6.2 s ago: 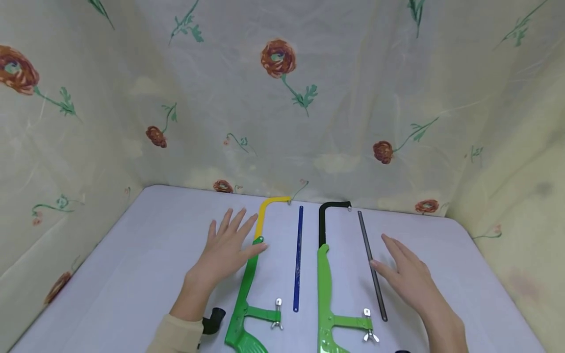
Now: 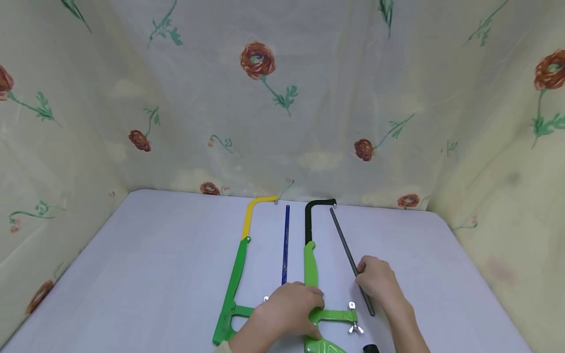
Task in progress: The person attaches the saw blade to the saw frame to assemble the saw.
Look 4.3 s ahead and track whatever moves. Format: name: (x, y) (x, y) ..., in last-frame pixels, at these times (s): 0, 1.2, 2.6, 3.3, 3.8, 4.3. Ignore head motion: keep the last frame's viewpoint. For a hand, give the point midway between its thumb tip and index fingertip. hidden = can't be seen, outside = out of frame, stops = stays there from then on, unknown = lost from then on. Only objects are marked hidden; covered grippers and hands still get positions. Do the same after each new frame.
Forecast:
right hand: (366, 270) (364, 264) (365, 259) (362, 255) (357, 258) (353, 258)

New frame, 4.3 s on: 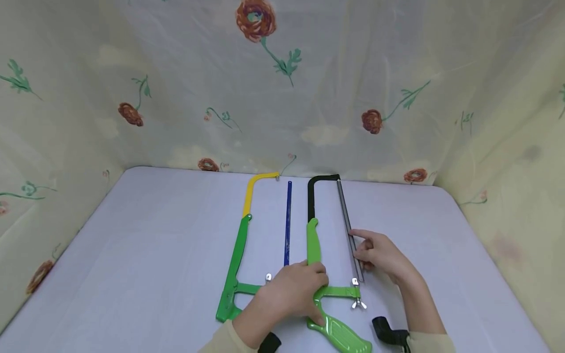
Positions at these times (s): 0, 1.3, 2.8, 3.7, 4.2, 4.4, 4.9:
right hand: (357, 238) (353, 240) (356, 254) (361, 270) (360, 282) (358, 289) (363, 299)

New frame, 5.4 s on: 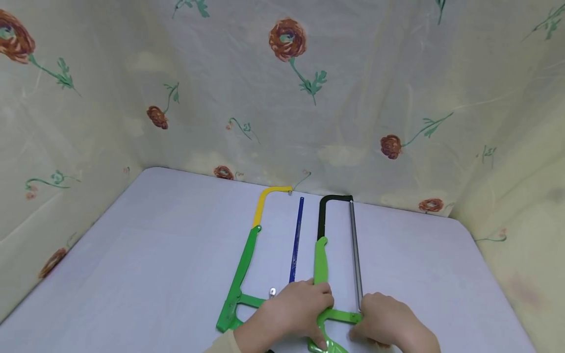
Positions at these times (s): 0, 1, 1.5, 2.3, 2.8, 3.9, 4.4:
right hand: (366, 326) (376, 328) (374, 327) (378, 329) (381, 325) (370, 324) (371, 325)

